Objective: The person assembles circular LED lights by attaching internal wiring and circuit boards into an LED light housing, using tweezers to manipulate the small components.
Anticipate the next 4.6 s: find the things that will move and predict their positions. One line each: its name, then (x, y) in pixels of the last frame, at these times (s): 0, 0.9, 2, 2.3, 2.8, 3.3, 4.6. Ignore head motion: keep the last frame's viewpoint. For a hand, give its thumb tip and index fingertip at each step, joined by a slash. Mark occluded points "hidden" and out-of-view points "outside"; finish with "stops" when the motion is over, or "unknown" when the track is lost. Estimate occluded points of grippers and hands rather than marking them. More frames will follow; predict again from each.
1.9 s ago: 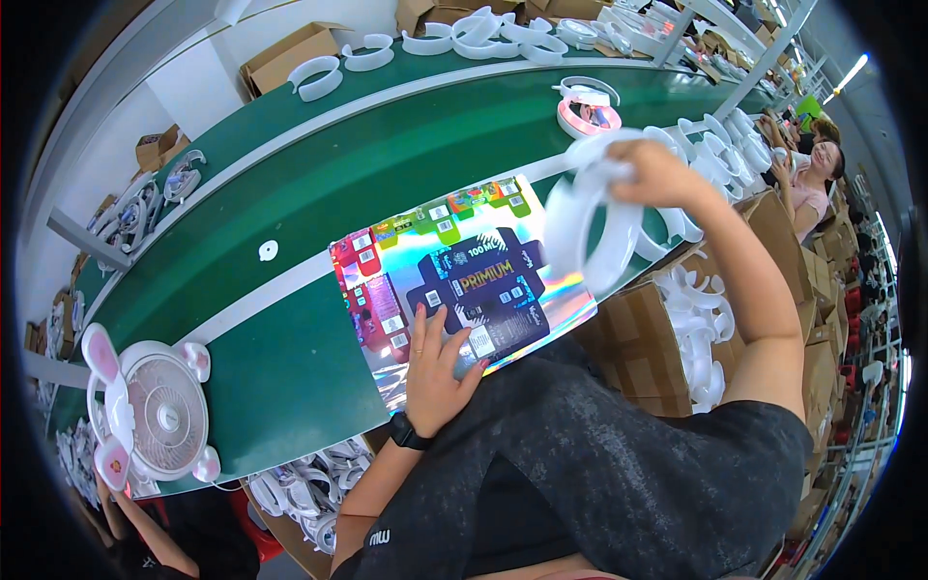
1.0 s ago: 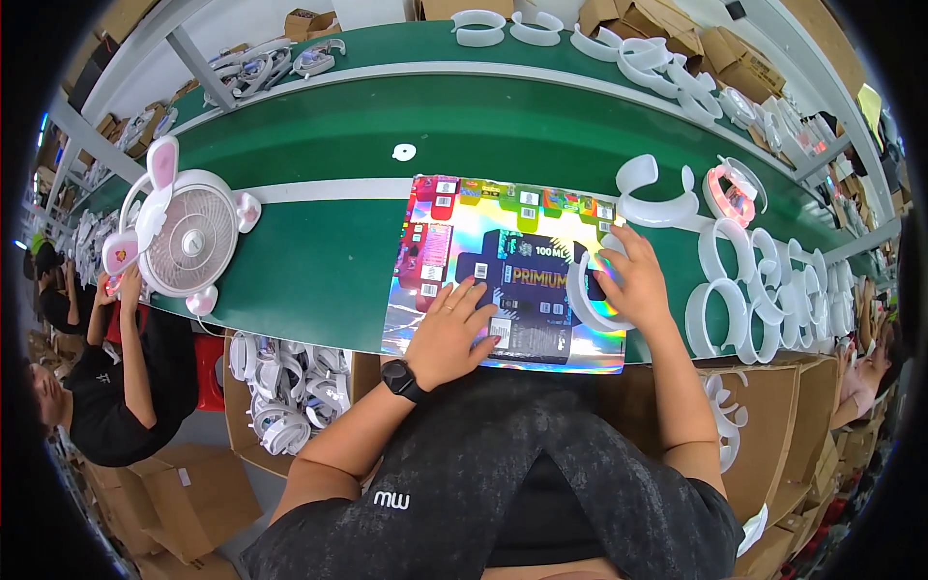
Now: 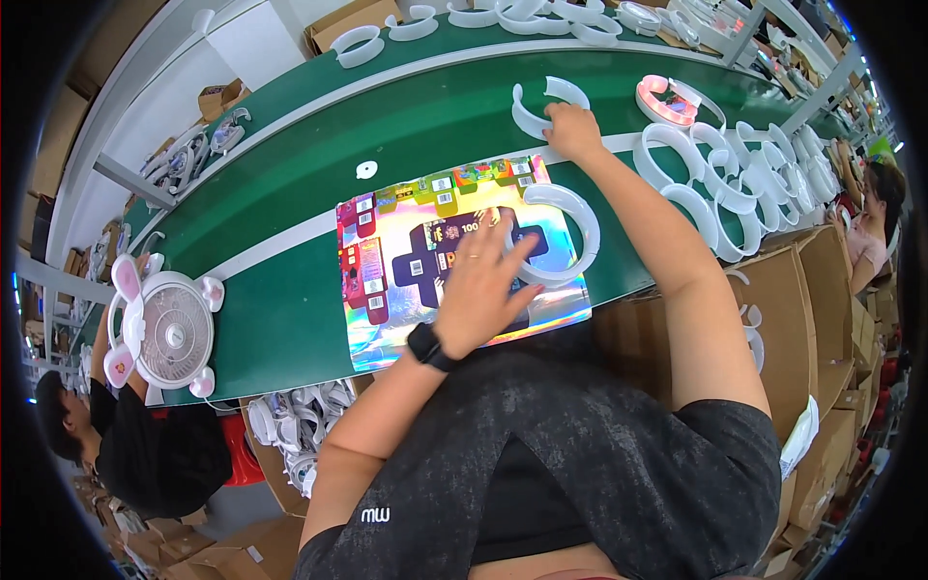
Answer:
translucent white C-shaped diffuser: (558, 232) (456, 201) (460, 205) (546, 169) (609, 207) stops
translucent white C-shaped diffuser: (548, 109) (600, 149) (726, 128) (721, 172) (694, 184) hidden hidden
white G-shaped lamp cover: hidden (199, 224) (199, 224) (199, 224) (199, 224) (199, 224) (356, 121)
left hand: (531, 288)/(526, 242) (444, 246)/(447, 235) (470, 253)/(465, 241) (520, 226)/(527, 214) (582, 246)/(606, 234) (392, 194)/(380, 173) (387, 140)/(385, 122)
right hand: (545, 135)/(549, 126) (589, 172)/(586, 160) (722, 155)/(728, 127) (730, 209)/(722, 186) (714, 212)/(708, 183) (573, 258)/(563, 237) (426, 185)/(408, 158)

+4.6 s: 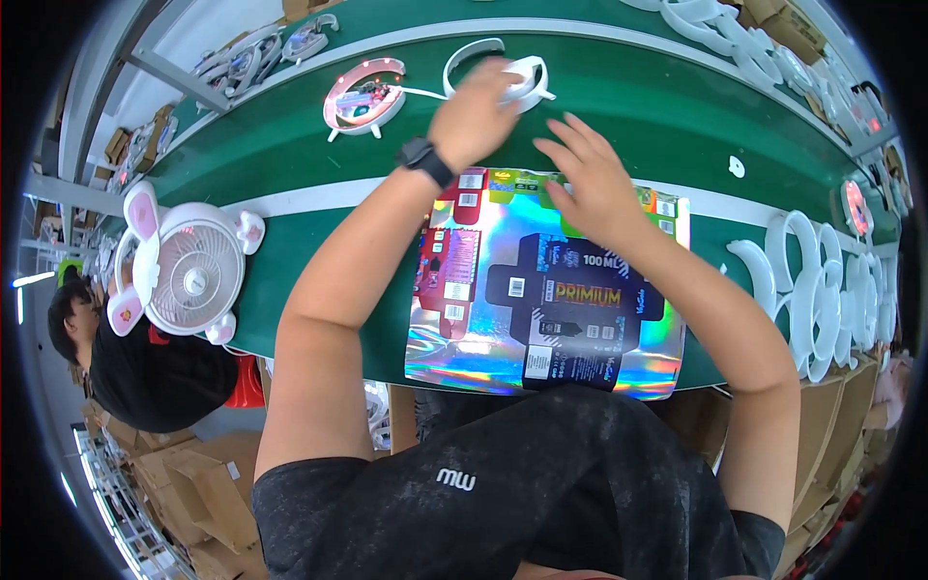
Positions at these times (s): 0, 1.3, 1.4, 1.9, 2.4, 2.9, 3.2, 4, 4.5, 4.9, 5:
pink-lit LED housing with circuit board: (364, 99) (442, 100) (461, 177) (493, 252) (491, 266) (496, 311) (502, 333) (509, 337) stops
white G-shaped lamp cover: (496, 77) (654, 159) (652, 226) (629, 256) (634, 271) stops
left hand: (516, 106)/(517, 81) (418, 168)/(404, 151) (445, 258)/(431, 241) (503, 319)/(478, 288) (503, 340)/(476, 314) (498, 371)/(484, 358) (527, 382)/(528, 359) (543, 351)/(537, 344) (541, 351)/(554, 329) stops
right hand: (553, 183)/(542, 143) (626, 206)/(629, 193) (638, 279)/(641, 266) (640, 312)/(641, 285) (647, 320)/(653, 299) (646, 329)/(654, 320) (572, 366)/(570, 345) (565, 356)/(570, 346) stops

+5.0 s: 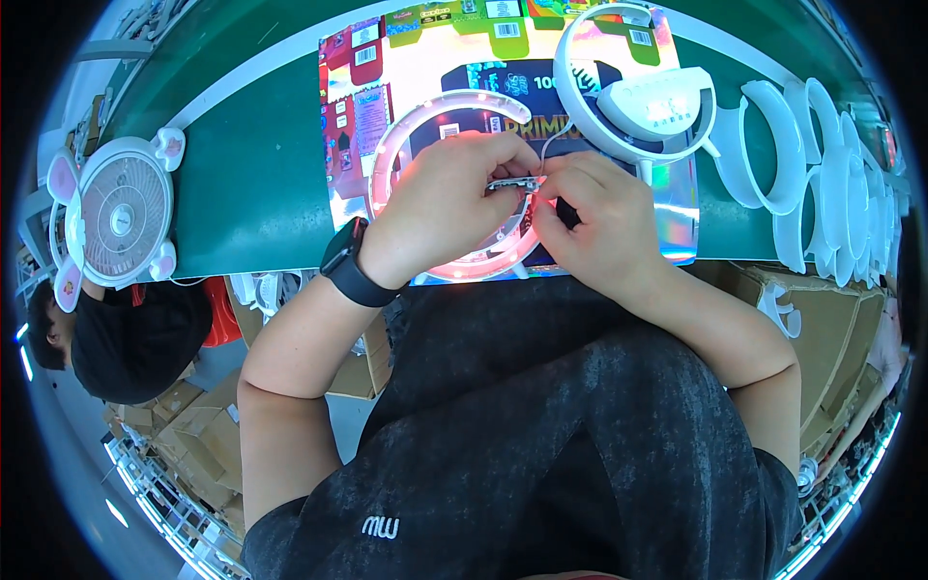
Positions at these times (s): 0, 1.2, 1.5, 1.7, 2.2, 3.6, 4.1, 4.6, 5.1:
left hand: (506, 194)/(528, 168) (514, 189)/(526, 170) (513, 190)/(525, 171) (513, 192)/(526, 173) (512, 190)/(524, 170) (516, 193)/(523, 169) (517, 195)/(523, 173) (514, 190)/(518, 171) (512, 240)/(515, 204)
right hand: (547, 197)/(553, 192) (555, 230)/(556, 200) stops

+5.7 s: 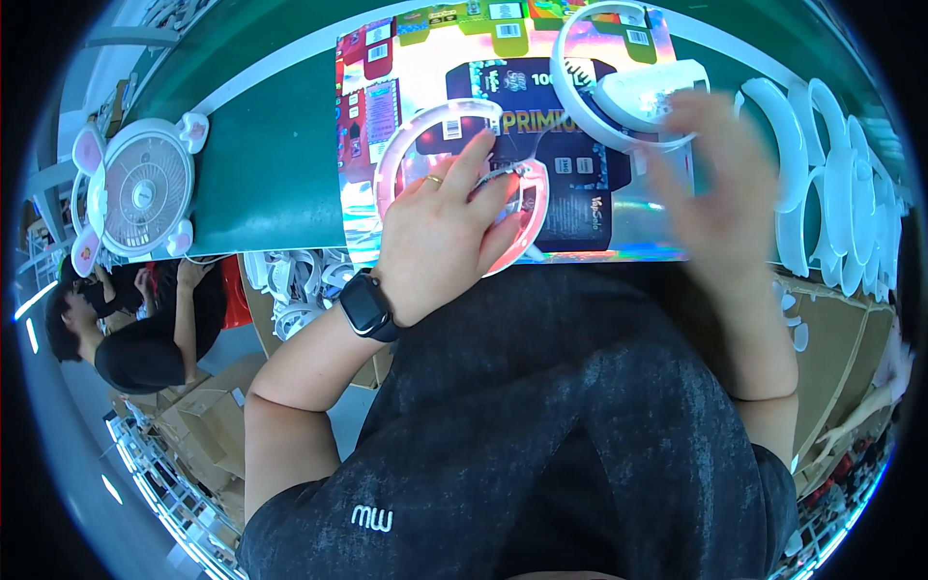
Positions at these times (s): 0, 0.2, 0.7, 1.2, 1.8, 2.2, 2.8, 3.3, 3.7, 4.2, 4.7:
translucent white C-shaped diffuser: (776, 142) (764, 136) (523, 126) (380, 163) (428, 123) (417, 222) (441, 182) (447, 181) (473, 222) (501, 223) (516, 222)
pink-lit LED housing with circuit board: (461, 186) (465, 170) (449, 187) (449, 187) (449, 187) (449, 187) (477, 179) (482, 179) (506, 216) (522, 225) (528, 217)
left hand: (505, 221)/(501, 185) (519, 195)/(502, 158) (396, 187)/(389, 161) (344, 127)/(377, 120) (421, 150)/(465, 118) (434, 214)/(421, 151) (475, 258)/(389, 146) (481, 257)/(400, 145) (445, 193)/(407, 129) (472, 145)/(469, 124) (488, 152)/(470, 124)
right hand: (649, 155)/(670, 130) (738, 166)/(754, 155) (567, 205)/(558, 186) (548, 201)/(505, 141) (539, 179)/(536, 139) (548, 247)/(493, 99) (533, 260)/(486, 239) (542, 256)/(501, 234) (577, 184)/(577, 148) (585, 176)/(578, 160) (583, 177)/(578, 148)

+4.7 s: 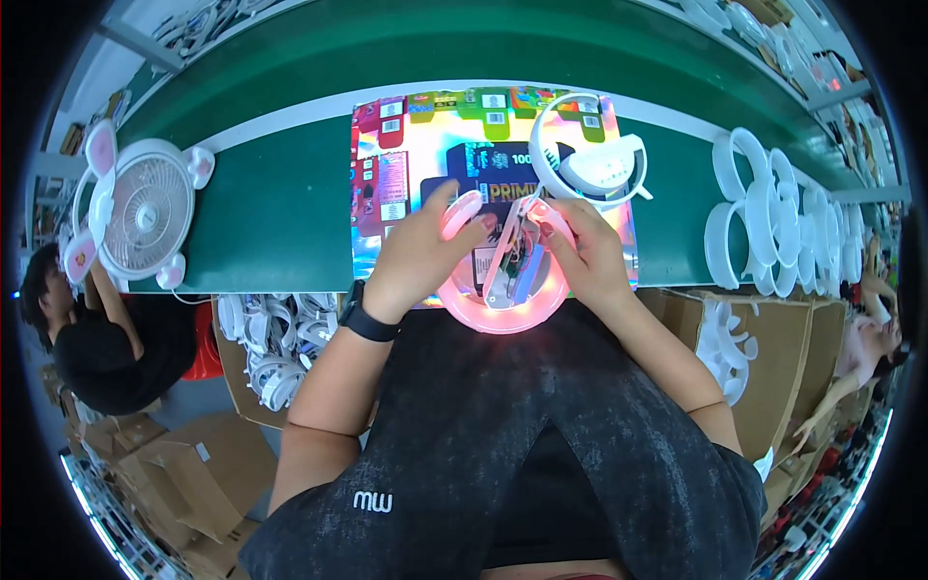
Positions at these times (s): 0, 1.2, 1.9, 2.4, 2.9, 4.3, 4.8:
translucent white C-shaped diffuser: (505, 264) (558, 227) (533, 268) (484, 244) (439, 218) (448, 219) (749, 97)
pink-lit LED housing with circuit board: (506, 264) (559, 232) (533, 272) (490, 242) (452, 214) (454, 217) (749, 97)
white G-shaped lamp cover: (590, 154) (590, 154) (590, 154) (578, 155) (596, 150) (566, 104) (443, 197)
left hand: (478, 213)/(459, 190) (513, 284)/(482, 214) (563, 228)/(526, 189) (475, 144)/(480, 172) (445, 133)/(448, 163) (443, 116)/(452, 124) (344, 123)/(383, 112)
right hand: (548, 229)/(543, 208) (627, 193)/(585, 193) (606, 223)/(578, 208) (600, 194)/(594, 195) (622, 202)/(620, 186) (586, 172)/(592, 161) (494, 279)/(472, 253)

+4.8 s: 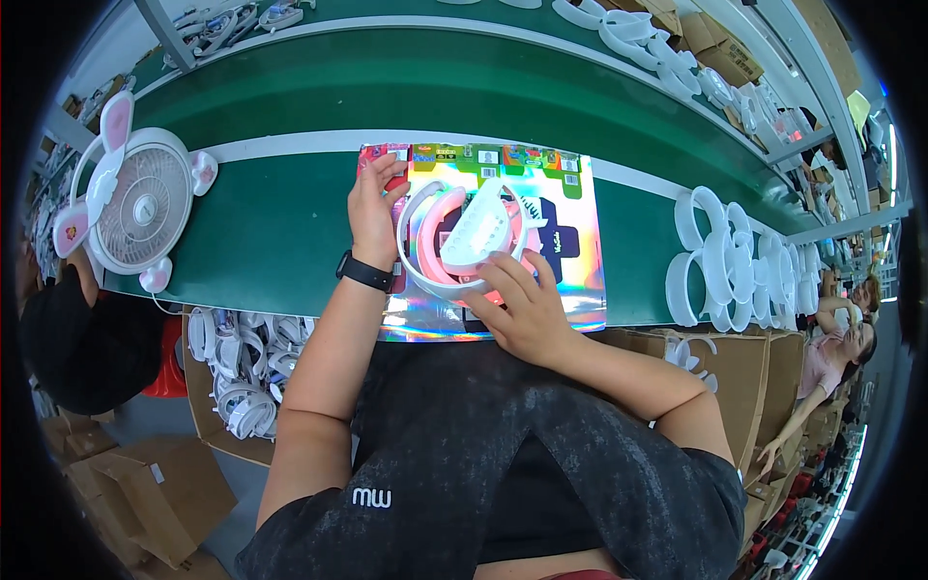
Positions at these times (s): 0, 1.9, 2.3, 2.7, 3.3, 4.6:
white G-shaped lamp cover: (467, 236) (736, 181) stops
left hand: (359, 161)/(392, 156) (432, 177)/(436, 172) (428, 171)/(429, 169) (426, 175)/(426, 170) (432, 185)/(428, 183) outside/(520, 503)
right hand: (482, 317)/(468, 292) (550, 184)/(555, 180) (551, 173)/(554, 170) (549, 175)/(552, 172) stops

